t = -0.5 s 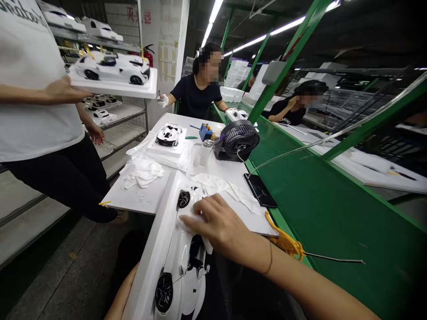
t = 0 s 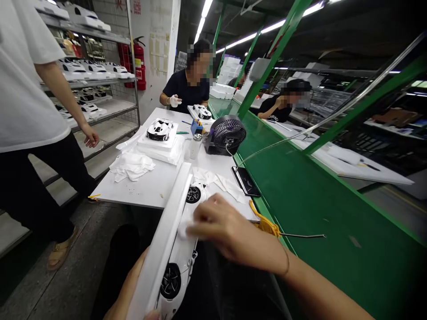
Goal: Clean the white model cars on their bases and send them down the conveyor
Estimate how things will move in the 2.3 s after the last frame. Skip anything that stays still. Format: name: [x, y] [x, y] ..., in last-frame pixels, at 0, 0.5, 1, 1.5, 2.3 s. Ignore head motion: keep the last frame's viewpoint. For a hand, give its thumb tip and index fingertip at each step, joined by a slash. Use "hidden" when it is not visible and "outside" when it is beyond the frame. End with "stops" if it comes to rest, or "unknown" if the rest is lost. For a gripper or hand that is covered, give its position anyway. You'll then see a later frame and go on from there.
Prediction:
white model car with blue seats on a foam base: hidden hidden [162, 241] [158, 246] [154, 248]
white wiping cloth: [188, 228] [222, 209] [150, 302] [193, 264] [182, 253]
right hand: [209, 222]/[190, 225] [231, 208]/[216, 196] [160, 306]/[145, 308] [201, 262]/[192, 242] [193, 265]/[177, 250]

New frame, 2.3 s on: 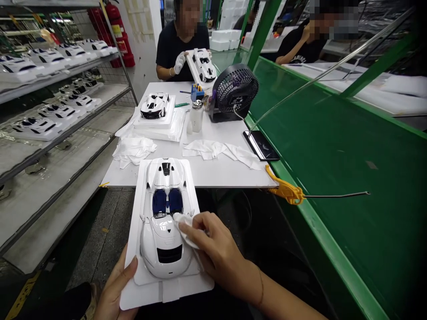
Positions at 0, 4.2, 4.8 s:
white wiping cloth: [186, 228] [160, 187] [163, 188]
left hand: [137, 254]/[130, 239] [134, 249]/[141, 240] [126, 252]/[134, 238]
right hand: [200, 238]/[180, 226] [175, 168]/[158, 173] [172, 178]/[153, 183]

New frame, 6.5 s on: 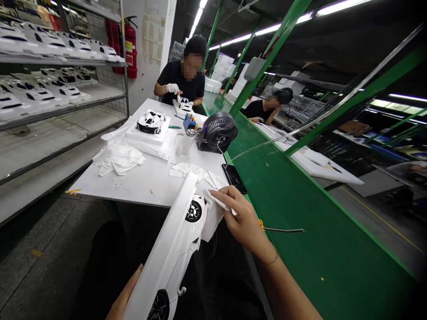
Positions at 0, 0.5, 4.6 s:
white model car with blue seats on a foam base: hidden [171, 248] [148, 240]
white wiping cloth: [213, 212] [212, 204] [210, 202]
right hand: [224, 204]/[208, 192] [212, 205]/[204, 195] [207, 117]/[205, 115]

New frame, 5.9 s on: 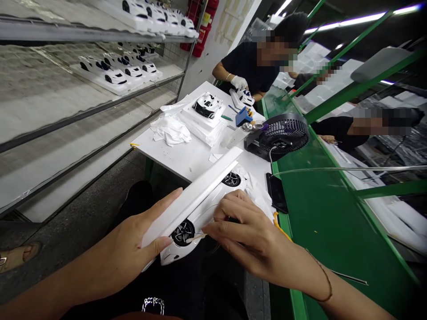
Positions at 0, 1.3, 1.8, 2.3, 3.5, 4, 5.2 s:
white model car with blue seats on a foam base: [199, 206] [201, 206] [204, 206] [204, 207] [204, 206] [202, 206] [210, 209]
thin wooden cotton swab: [197, 237] [201, 230] [206, 232] [201, 238] [202, 241] [194, 243] [214, 240]
left hand: [170, 231]/[179, 192] [177, 232]/[197, 233] [177, 234]/[197, 236] [174, 238]/[191, 245] [175, 234]/[195, 241] [175, 234]/[197, 239] [174, 239]/[196, 242]
right hand: [216, 231]/[205, 235] [224, 229]/[212, 231] [228, 233]/[214, 234] [219, 240]/[206, 242] [218, 238]/[215, 247] [218, 239]/[216, 248] [237, 241]/[224, 242]

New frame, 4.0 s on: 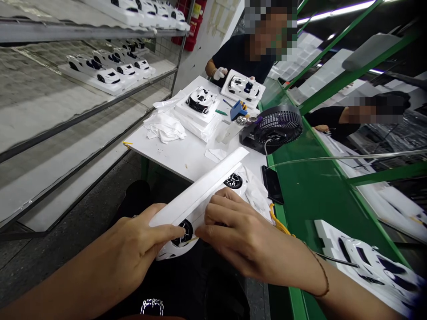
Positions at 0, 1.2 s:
thin wooden cotton swab: [190, 240] [210, 236]
right hand: [214, 235]/[212, 243] [233, 236]/[220, 238]

